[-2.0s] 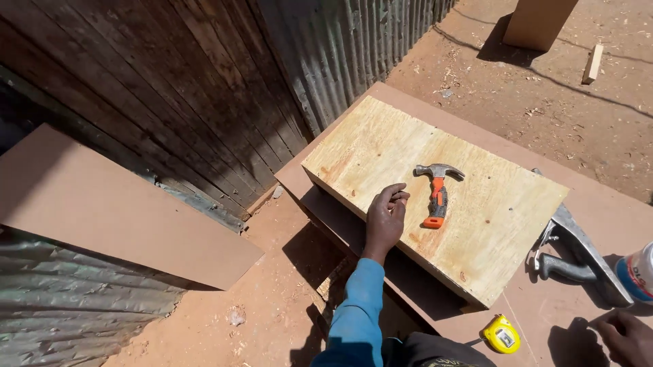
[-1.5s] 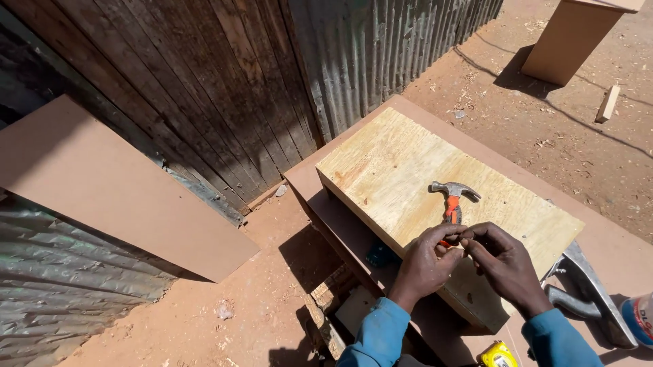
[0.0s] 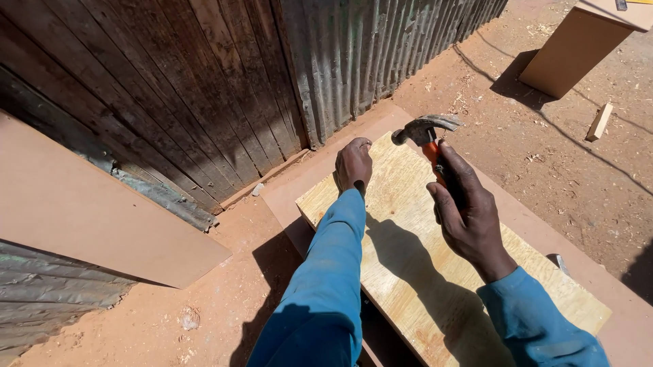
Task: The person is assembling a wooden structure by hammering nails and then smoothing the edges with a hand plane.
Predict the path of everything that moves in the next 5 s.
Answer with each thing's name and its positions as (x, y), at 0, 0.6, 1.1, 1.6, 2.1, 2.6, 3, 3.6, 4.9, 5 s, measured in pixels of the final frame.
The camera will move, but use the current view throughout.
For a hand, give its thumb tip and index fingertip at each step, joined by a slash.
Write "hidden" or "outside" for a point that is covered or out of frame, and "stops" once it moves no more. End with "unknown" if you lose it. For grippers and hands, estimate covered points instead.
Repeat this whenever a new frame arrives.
claw hammer with orange and grey handle: (431, 149) (381, 135) (395, 116) (379, 139) (374, 145) (450, 253) (457, 290) stops
left hand: (364, 146)/(371, 145) (361, 147)/(365, 148) (368, 152)/(364, 147) (372, 153)/(352, 138) (376, 153)/(350, 136) (375, 147)/(360, 132) (398, 199)/(385, 172) (403, 277)/(393, 248) (426, 339)/(413, 305) (425, 339)/(412, 306)
right hand: (439, 187)/(445, 147) (387, 161)/(384, 131) (397, 152)/(402, 119) (388, 162)/(382, 136) (384, 169)/(375, 144) (448, 272)/(452, 243) outside outside outside outside

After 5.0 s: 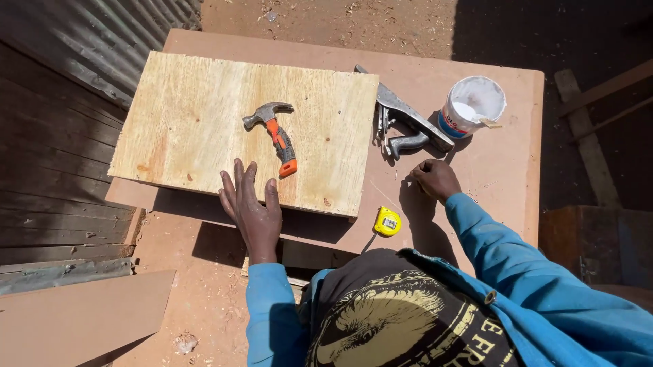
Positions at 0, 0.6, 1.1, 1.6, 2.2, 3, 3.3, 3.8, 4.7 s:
claw hammer with orange and grey handle: (274, 133) (274, 133) (274, 133) (274, 133) (279, 128) (285, 130) (290, 131) (289, 128) (295, 131)
left hand: (274, 180)/(256, 166) (275, 184)/(258, 165) (310, 184)/(293, 161) (282, 189)/(286, 177) (261, 169)/(265, 160) (223, 146)/(227, 139) (197, 130)/(201, 124) (129, 123)/(136, 116) (136, 124)/(143, 116)
right hand: (414, 173)/(416, 180) (386, 180)/(394, 179) (363, 171)/(365, 173) (281, 175)/(283, 176) (280, 149)/(285, 135) (289, 152)/(287, 130) (297, 153)/(297, 130) (295, 151)/(292, 130) (296, 142)/(298, 147)

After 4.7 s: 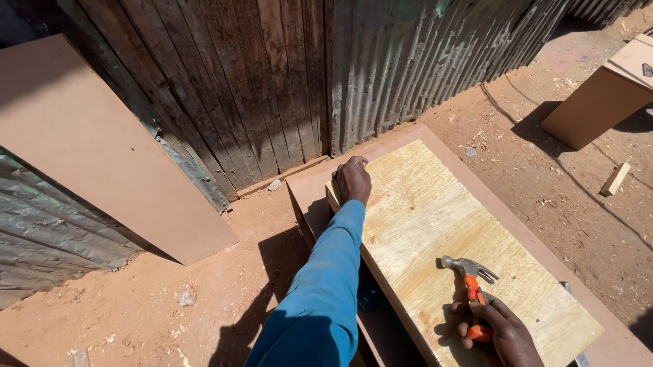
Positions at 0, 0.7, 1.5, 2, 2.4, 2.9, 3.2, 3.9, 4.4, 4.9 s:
claw hammer with orange and grey handle: (472, 288) (394, 146) (392, 121) (390, 125) (383, 148) (394, 134) (422, 194) (476, 260) (477, 259) (398, 197)
left hand: (358, 166)/(366, 165) (362, 168)/(366, 169) (364, 166)/(364, 164) (382, 172)/(349, 157) (375, 164)/(349, 151) (386, 165)/(350, 157) (381, 180)/(360, 155) (387, 214)/(381, 192) (401, 289)/(395, 262) (395, 302)/(386, 285)
right hand: (472, 302)/(467, 305) (399, 176)/(403, 141) (394, 152)/(396, 119) (390, 154)/(393, 121) (387, 174)/(386, 145) (396, 164)/(397, 138) (423, 216)/(429, 193) (470, 281)/(480, 262) (465, 284)/(481, 262) (405, 231)/(405, 199)

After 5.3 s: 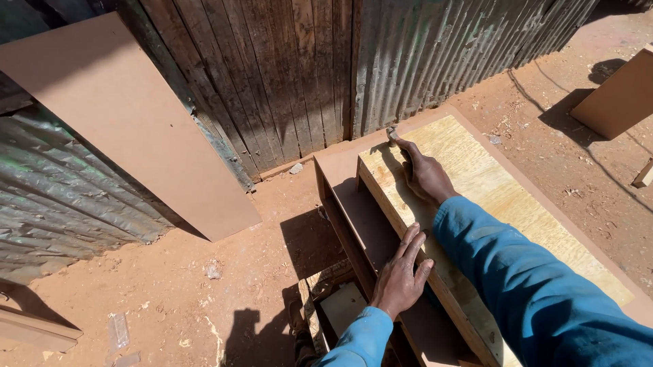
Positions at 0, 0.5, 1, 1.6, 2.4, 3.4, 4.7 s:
claw hammer with orange and grey handle: (396, 142) (400, 132) (439, 179) (468, 229) (468, 229) (470, 231) (448, 133)
left hand: (432, 261)/(424, 233) (432, 261)/(423, 234) (436, 264)/(429, 235) (438, 262)/(432, 233) (413, 320)/(411, 309) (447, 233)/(456, 231) (387, 139)/(395, 138)
right hand: (411, 167)/(397, 141) (410, 147)/(404, 127) (435, 199)/(442, 172) outside outside (490, 260)/(494, 247) (453, 153)/(464, 119)

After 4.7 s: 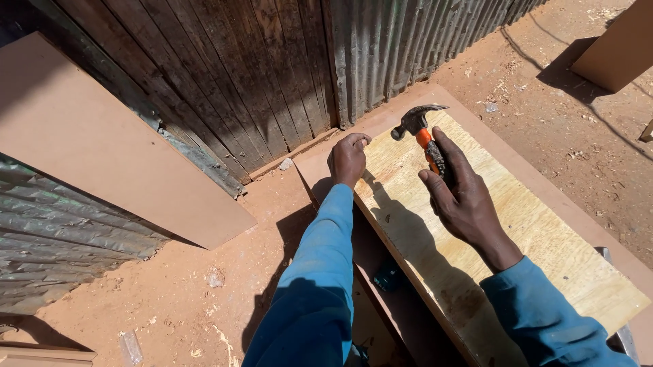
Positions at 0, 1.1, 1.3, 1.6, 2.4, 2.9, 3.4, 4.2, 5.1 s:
claw hammer with orange and grey handle: (425, 140) (375, 127) (373, 134) (370, 138) (426, 177) (498, 283) (508, 288) outside outside
wooden drawer with plywood bottom: (485, 240) (485, 240) (485, 240) (485, 240) (485, 240) (485, 240) (476, 254) (445, 218) (510, 276)
left hand: (363, 145)/(372, 143) (355, 149)/(358, 136) (355, 148)/(358, 133) (354, 151)/(348, 129) (350, 145)/(354, 127) (360, 145)/(362, 154) (395, 239)/(366, 241) (396, 276)/(408, 279) (492, 295)/(488, 265)
right hand: (429, 174)/(438, 132) (385, 159)/(376, 124) (383, 166)/(373, 135) (386, 165)/(374, 140) (430, 211)/(430, 176) (498, 316)/(513, 283) (505, 324)/(523, 289) outside outside

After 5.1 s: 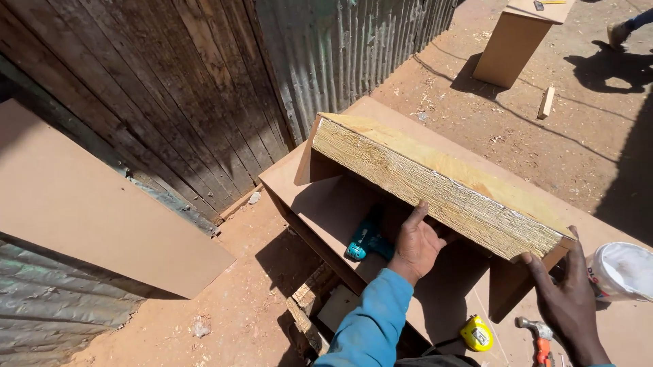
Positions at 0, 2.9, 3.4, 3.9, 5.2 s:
wooden drawer with plywood bottom: (439, 199) (207, 356) outside outside outside
left hand: (422, 204)/(424, 199) outside/(170, 363) outside outside outside

